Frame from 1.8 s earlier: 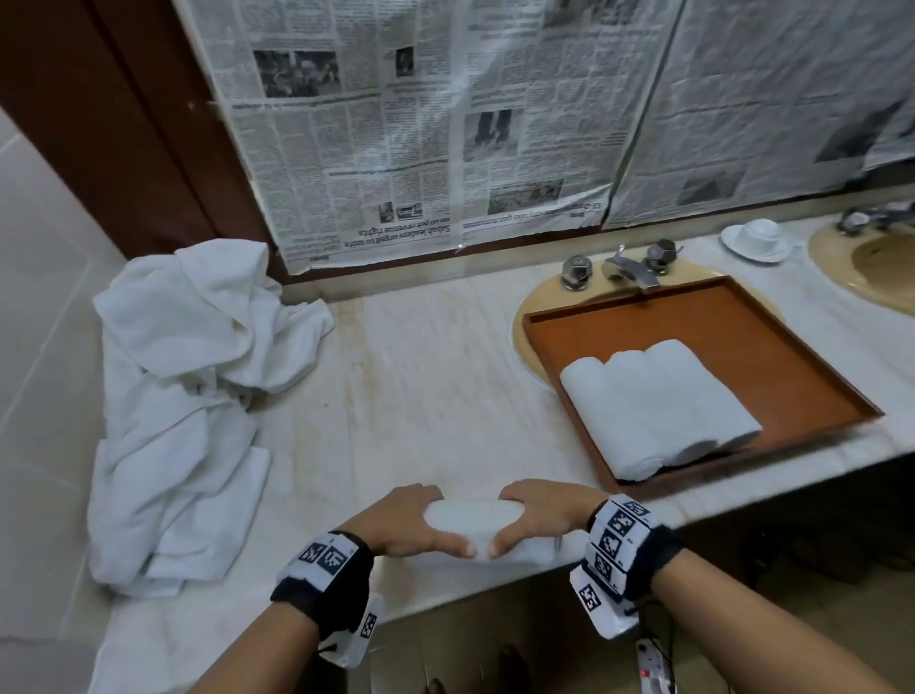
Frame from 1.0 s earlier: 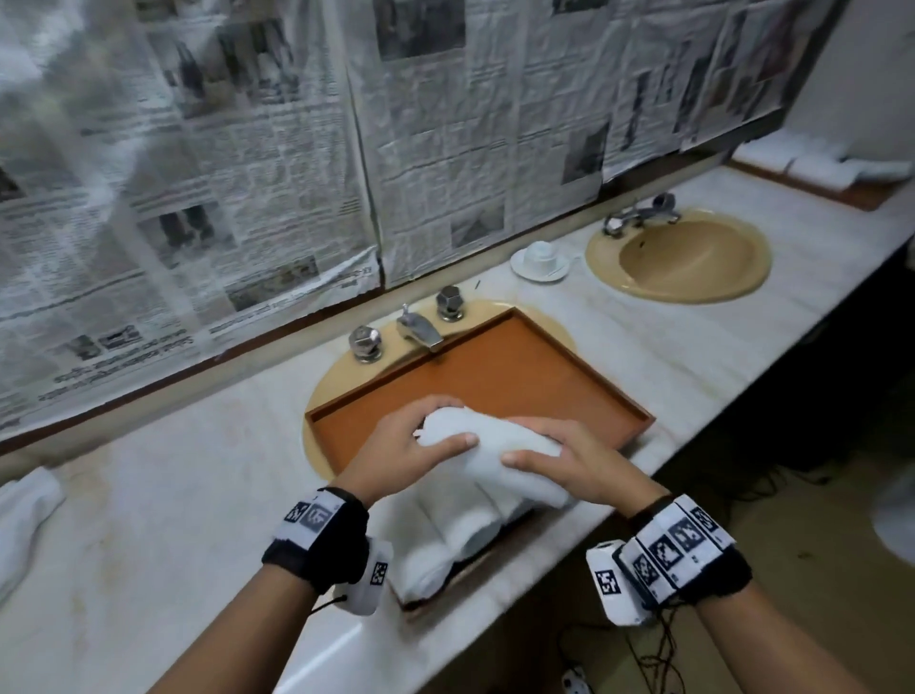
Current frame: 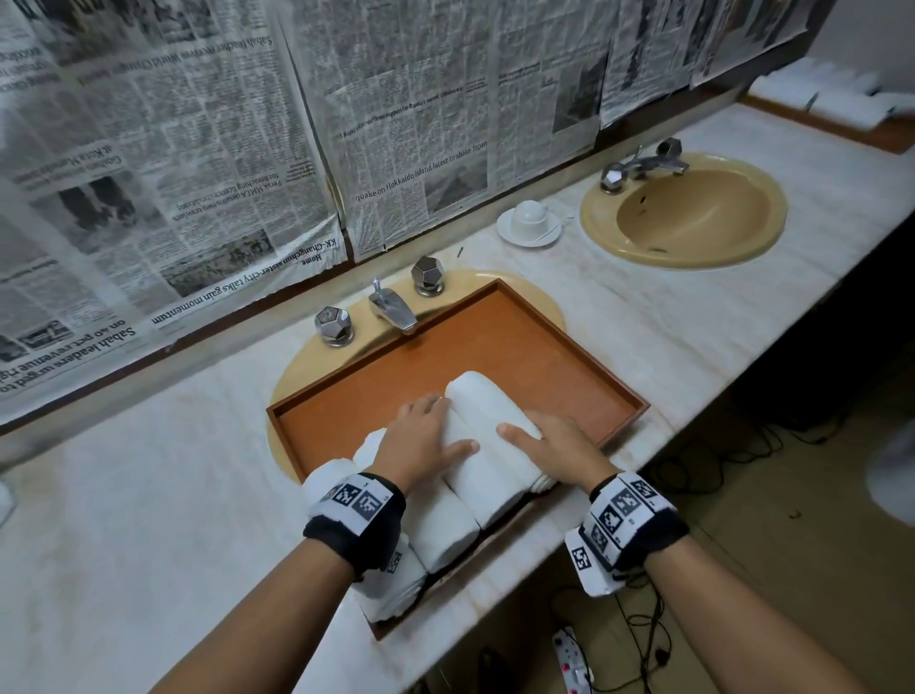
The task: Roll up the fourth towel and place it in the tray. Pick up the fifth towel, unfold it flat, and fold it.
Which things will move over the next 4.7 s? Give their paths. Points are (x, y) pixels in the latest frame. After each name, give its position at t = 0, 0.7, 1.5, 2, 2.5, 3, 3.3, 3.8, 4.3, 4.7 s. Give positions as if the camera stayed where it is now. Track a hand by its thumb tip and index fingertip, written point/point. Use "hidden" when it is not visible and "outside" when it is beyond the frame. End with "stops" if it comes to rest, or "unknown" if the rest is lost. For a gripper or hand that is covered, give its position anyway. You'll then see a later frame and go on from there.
left hand: (474, 439)/(447, 397) (474, 440)/(446, 398) (466, 442)/(443, 395) (395, 481)/(370, 435) (91, 680)/(66, 613) outside outside outside outside outside
right hand: (501, 426)/(513, 436) (490, 438)/(502, 392) (491, 436)/(508, 386) (427, 465)/(439, 401) (157, 643)/(187, 544) outside outside outside outside outside

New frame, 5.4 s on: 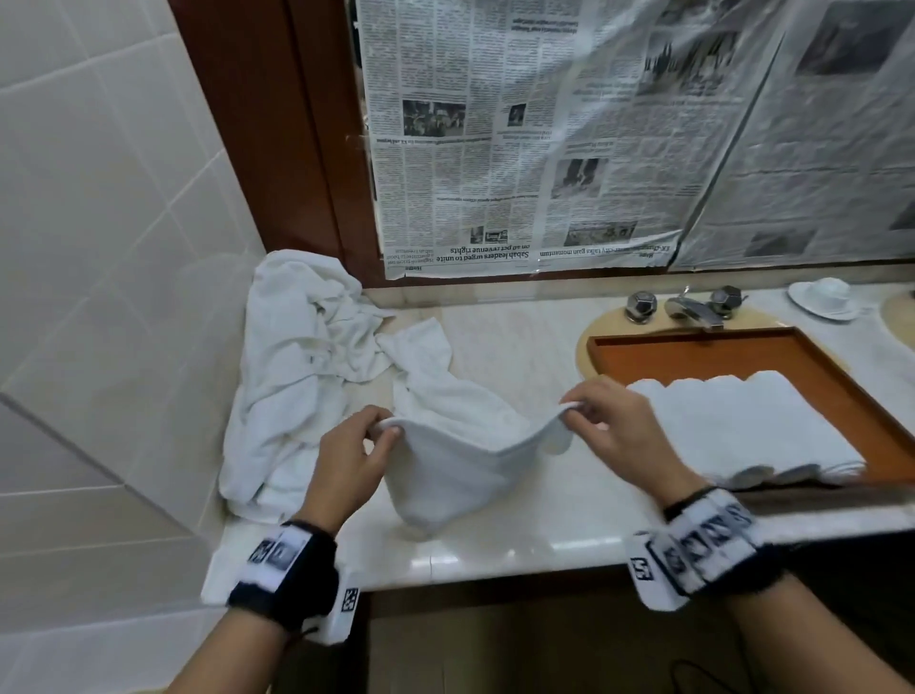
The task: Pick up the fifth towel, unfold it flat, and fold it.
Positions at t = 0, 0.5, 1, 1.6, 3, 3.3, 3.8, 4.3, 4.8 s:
white hand towel with label: (455, 444) (458, 445) (475, 508) (521, 553) (501, 651) (484, 603) (492, 535) (496, 484) (510, 440)
left hand: (396, 432)/(396, 434) (422, 431)/(419, 431) (451, 512)/(449, 505) (507, 587)/(513, 571) (423, 535)/(413, 536) (390, 516)/(375, 517) (373, 418)/(357, 427) (370, 325)/(369, 328) (391, 253)/(384, 261)
right hand: (566, 415)/(563, 408) (494, 415)/(497, 419) (478, 490)/(468, 469) (540, 567)/(521, 506) (585, 566)/(583, 541) (604, 523)/(602, 521) (627, 404)/(634, 403) (636, 331)/(640, 331) (641, 256)/(647, 257)

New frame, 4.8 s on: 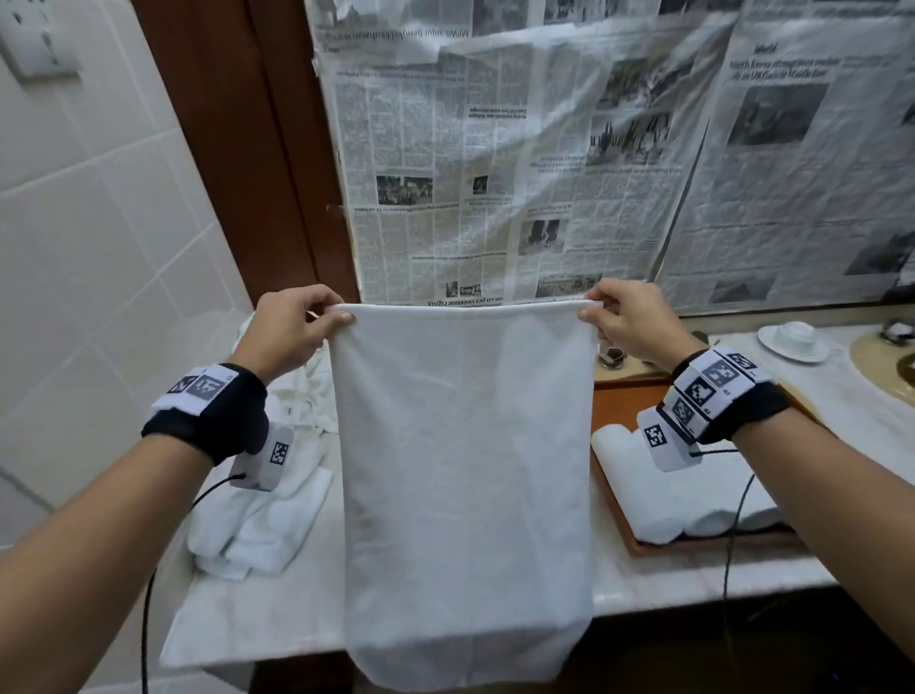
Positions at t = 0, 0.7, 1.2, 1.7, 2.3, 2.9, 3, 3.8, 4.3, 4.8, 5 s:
white hand towel with label: (466, 486) (476, 474) (461, 470) (458, 454) (461, 444) (462, 454) (459, 446) (464, 460) (472, 453) (483, 458) (478, 460)
left hand: (350, 312)/(344, 320) (355, 304)/(349, 311) (367, 344)/(363, 349) (383, 368)/(380, 372) (417, 372)/(407, 370) (404, 390)/(391, 378) (423, 398)/(412, 387) (523, 386)/(513, 384) (523, 385)/(522, 383) (520, 382)/(528, 386) (526, 389)/(525, 386)
right hand: (581, 310)/(587, 310) (579, 298)/(583, 300) (534, 331)/(535, 332) (515, 359)/(513, 359) (485, 365)/(494, 348) (498, 379)/(507, 366) (477, 392)/(482, 380) (541, 432)/(551, 433) (543, 445)/(547, 449) (543, 427)/(543, 427) (543, 426)/(543, 430)

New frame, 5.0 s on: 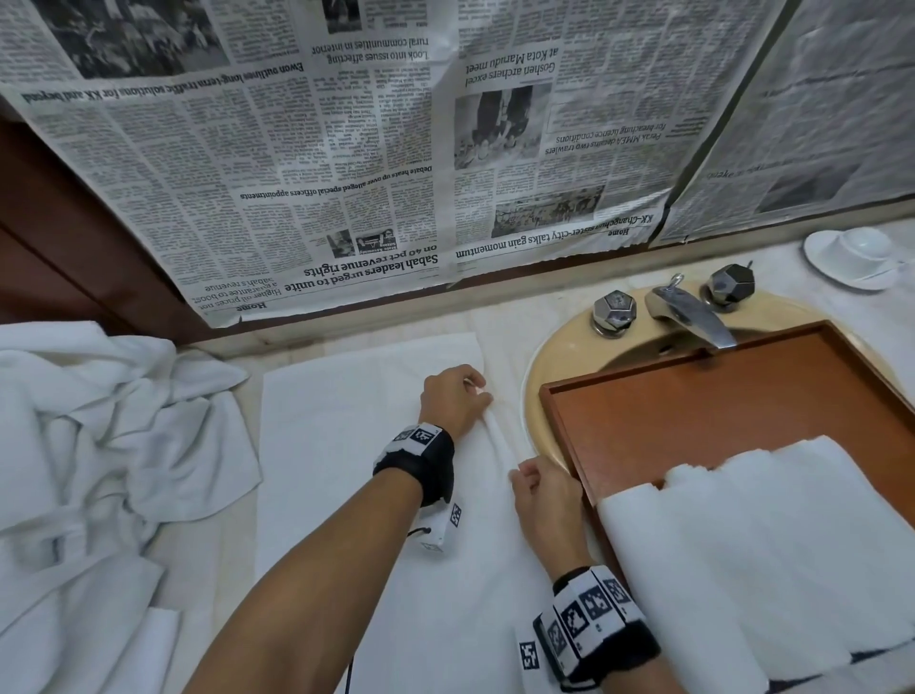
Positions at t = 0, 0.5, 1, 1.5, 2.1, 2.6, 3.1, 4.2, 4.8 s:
white hand towel with label: (422, 537) (427, 535) (386, 517) (333, 523) (334, 531) (337, 537) (345, 579) (356, 611) (355, 575)
left hand: (487, 395)/(485, 389) (493, 388)/(489, 381) (371, 361)/(368, 353) (286, 428)/(281, 417) (291, 428)/(279, 426) (277, 457)/(265, 455) (288, 490)/(282, 493) (293, 552)/(285, 538) (316, 485)/(311, 446)
right hand: (517, 469)/(518, 473) (521, 463)/(522, 472) (410, 438)/(415, 447) (313, 483)/(320, 489) (311, 504)/(322, 506) (314, 579)/(337, 545) (368, 602)/(371, 580) (375, 559)/(383, 503) (333, 493)/(339, 445)

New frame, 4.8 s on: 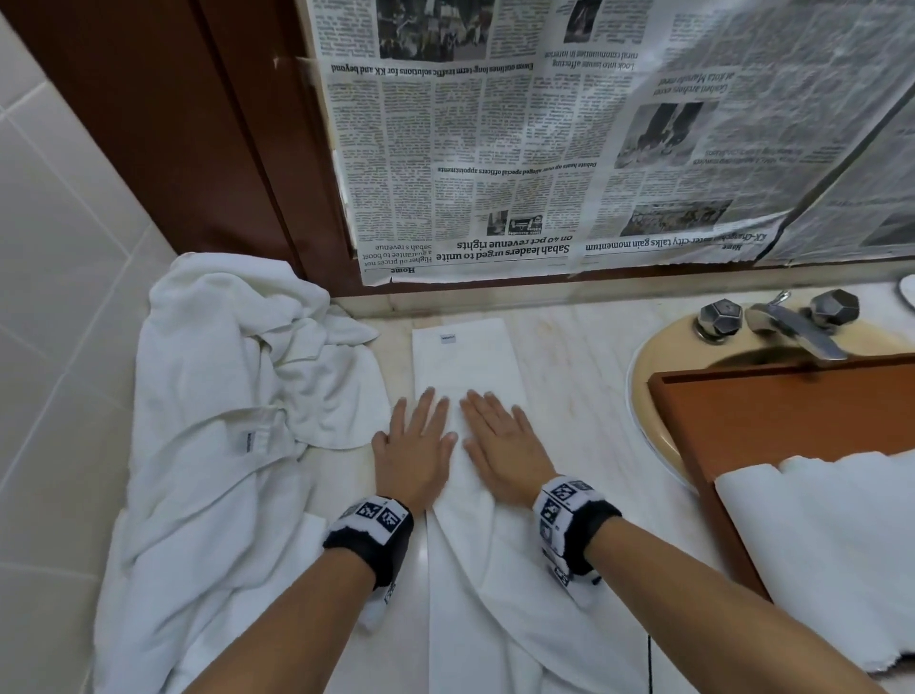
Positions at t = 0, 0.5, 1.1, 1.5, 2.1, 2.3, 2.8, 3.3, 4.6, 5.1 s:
white hand towel with label: (479, 515) (481, 487) (477, 468) (488, 480) (495, 511) (505, 526) (505, 544) (499, 561) (527, 574) (519, 570)
left hand: (451, 430)/(442, 398) (443, 404)/(437, 375) (453, 377)/(447, 350) (456, 430)/(441, 397) (470, 463)/(450, 428) (469, 496)/(455, 461) (452, 502)/(444, 467) (465, 582)/(455, 531) (508, 571)/(491, 595) (490, 590)/(486, 588)
right hand: (467, 438)/(467, 400) (477, 399)/(473, 368) (471, 380)/(469, 350) (523, 425)/(518, 398) (520, 529)/(535, 492) (542, 631)/(555, 600) (475, 619)/(499, 639) (552, 572)/(564, 581) (565, 599)/(553, 583) (565, 596)/(552, 572)

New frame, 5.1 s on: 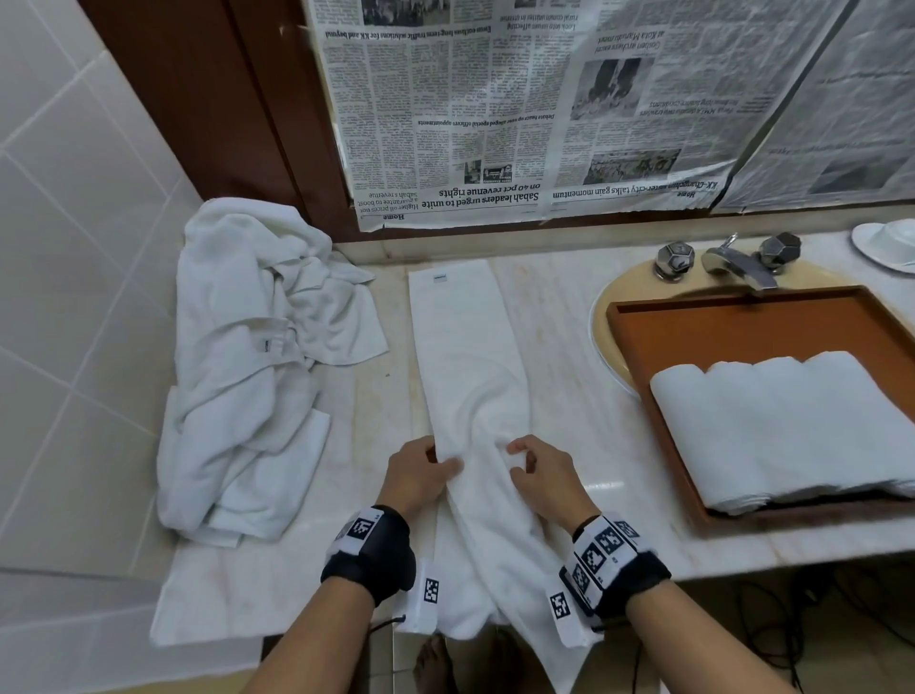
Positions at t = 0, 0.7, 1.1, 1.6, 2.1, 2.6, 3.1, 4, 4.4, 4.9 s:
white hand towel with label: (483, 446) (474, 440) (480, 440) (478, 443) (466, 439) (472, 431) (471, 411) (486, 425) (473, 435) (473, 441)
left hand: (458, 459)/(456, 458) (450, 459)/(432, 455) (452, 457)/(434, 456) (441, 453)/(429, 460) (422, 443)/(415, 412) (447, 405)/(444, 377) (458, 352)/(430, 325) (447, 484)/(442, 456) (419, 495)/(423, 480) (435, 516)/(428, 521)
right hand: (520, 467)/(511, 451) (502, 452)/(507, 456) (543, 453)/(545, 457) (529, 443)/(528, 442) (495, 417)/(485, 404) (502, 387)/(505, 355) (480, 352)/(477, 325) (501, 502)/(514, 516) (436, 503)/(449, 519) (520, 521)/(533, 515)

